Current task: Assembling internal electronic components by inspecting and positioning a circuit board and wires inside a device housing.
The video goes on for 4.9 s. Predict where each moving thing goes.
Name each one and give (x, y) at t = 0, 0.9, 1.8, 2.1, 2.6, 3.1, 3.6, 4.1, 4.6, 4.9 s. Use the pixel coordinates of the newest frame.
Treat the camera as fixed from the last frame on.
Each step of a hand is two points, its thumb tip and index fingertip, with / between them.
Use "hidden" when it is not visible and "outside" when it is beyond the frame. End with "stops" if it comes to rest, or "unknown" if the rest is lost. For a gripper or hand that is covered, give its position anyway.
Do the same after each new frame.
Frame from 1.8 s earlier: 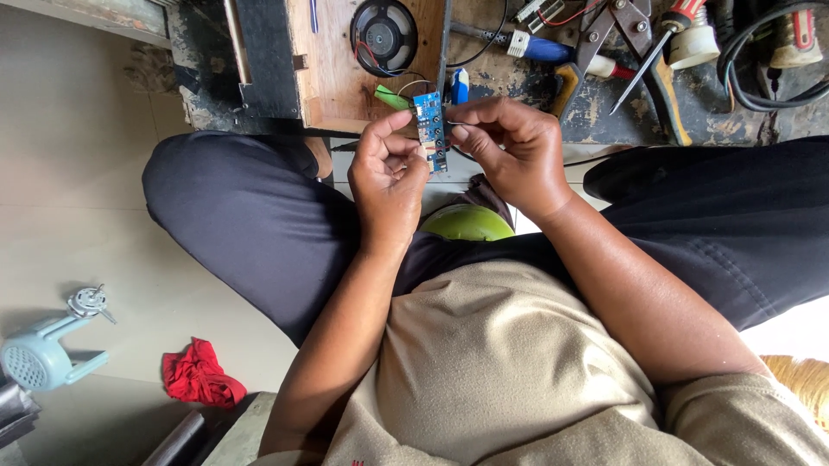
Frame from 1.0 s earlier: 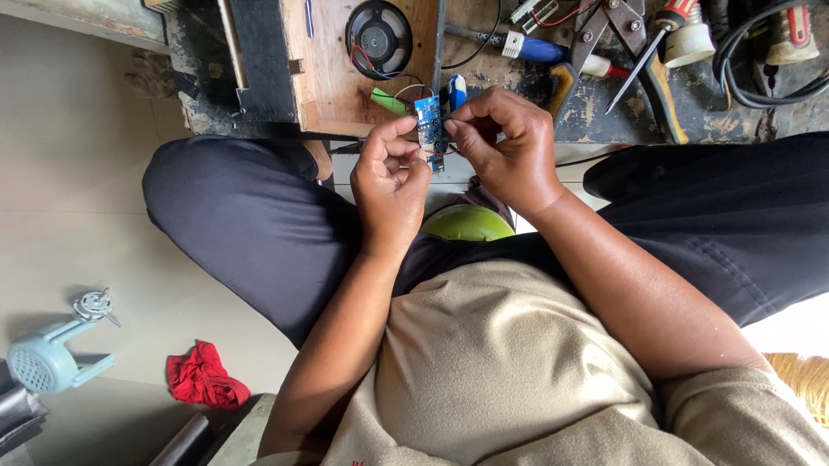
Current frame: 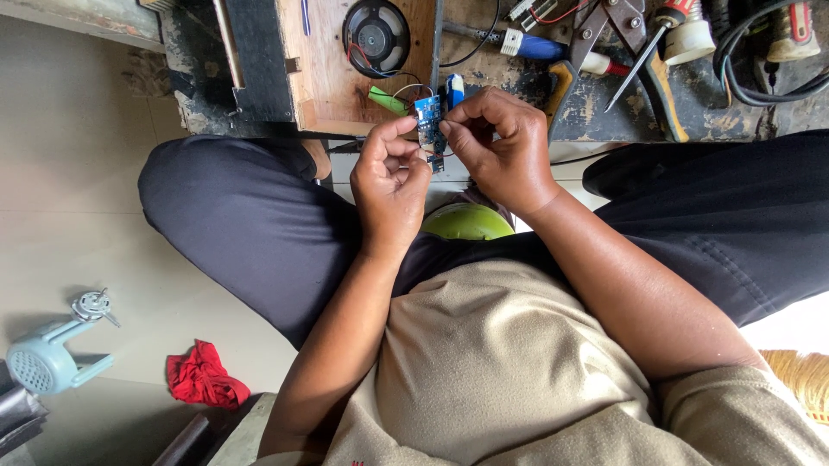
blue circuit board: (429, 131) (430, 132) (328, 132) (290, 174) (318, 131) (407, 96) (396, 122) (412, 128) stops
small blue battery with wire leads: (453, 91) (453, 92) (372, 94) (340, 132) (415, 110) (503, 84) (471, 105) (443, 123) (434, 118) (435, 111)
left hand: (418, 159)/(412, 122) (417, 160)/(413, 123) (331, 183)/(309, 139) (291, 198)/(269, 174) (310, 156)/(292, 124) (389, 124)/(387, 76) (393, 152)/(377, 101) (399, 151)/(391, 110) (403, 150)/(394, 111) (406, 147)/(396, 110)
right hand: (445, 120)/(451, 126) (447, 123)/(452, 127) (373, 148)/(363, 144) (340, 180)/(340, 173) (396, 147)/(398, 143) (489, 127)/(493, 121) (457, 135)/(459, 121) (475, 98)/(475, 99) (459, 115)/(463, 113) (441, 139)/(453, 122)

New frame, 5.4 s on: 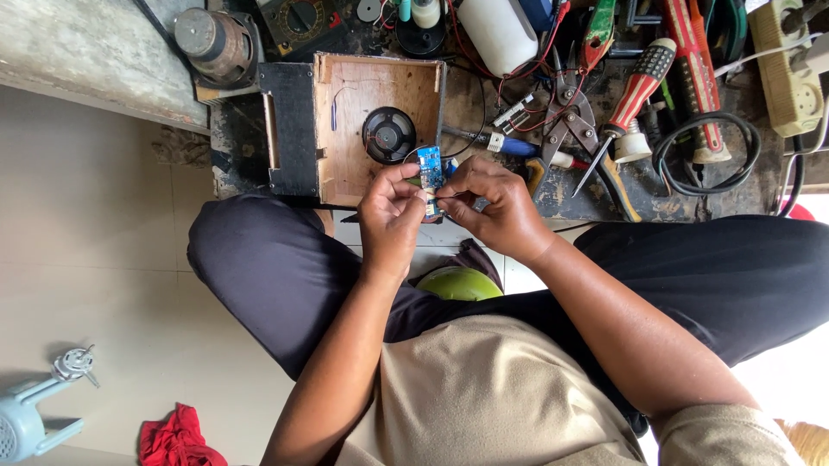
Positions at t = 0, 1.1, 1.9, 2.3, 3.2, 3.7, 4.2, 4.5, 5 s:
left hand: (422, 195)/(416, 169) (430, 197)/(423, 171) (425, 190)/(426, 177) stops

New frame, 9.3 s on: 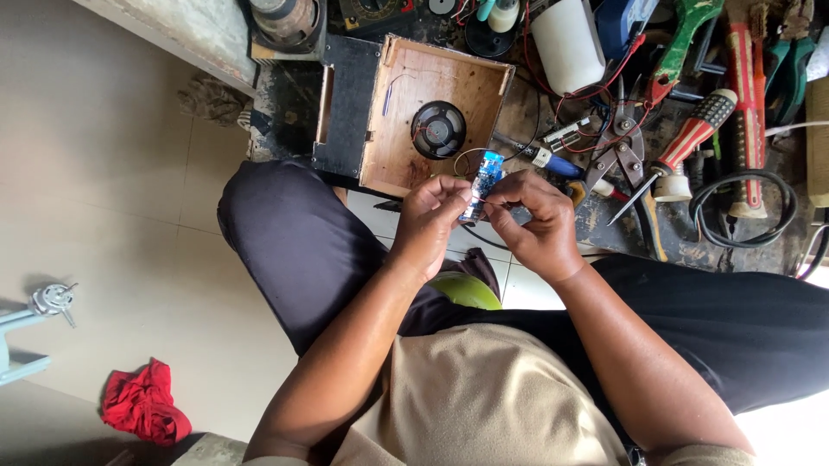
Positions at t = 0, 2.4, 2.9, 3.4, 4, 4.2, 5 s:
blue circuit board: (483, 186) hidden hidden (619, 235) (428, 307) (324, 363) (290, 380)

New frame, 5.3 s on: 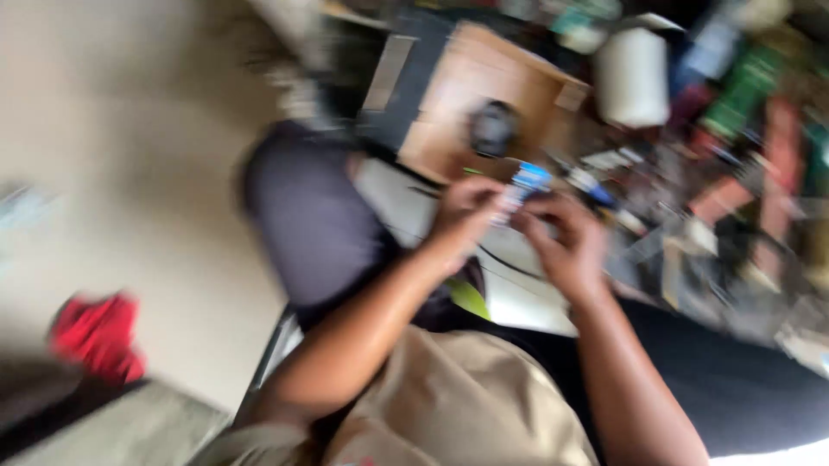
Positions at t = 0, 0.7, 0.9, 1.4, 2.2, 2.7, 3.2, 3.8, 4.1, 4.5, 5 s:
blue circuit board: (518, 192) (695, 319) (695, 321) (691, 300) (691, 288) (689, 287) (695, 289) (693, 294) (693, 294) (696, 293) (701, 294)
small blue battery with wire leads: hidden hidden hidden (714, 310) (701, 300) (700, 301) (715, 306) (721, 313) (721, 314) (720, 313) (728, 315)
left hand: (507, 198)/(506, 190) (684, 320)/(680, 321) (680, 323)/(679, 320) (683, 298)/(676, 294) (680, 283)/(675, 282) (680, 281)/(674, 279) (688, 284)/(681, 282) stops
right hand: (519, 218)/(522, 214) (691, 337)/(694, 340) (693, 346)/(698, 344) (691, 324)/(704, 326) (703, 307)/(710, 308) (704, 307)/(709, 310) (720, 311)/(720, 316) (724, 318)/(722, 322) (724, 319)/(722, 323) (729, 318)/(730, 316) (736, 322)/(740, 327)

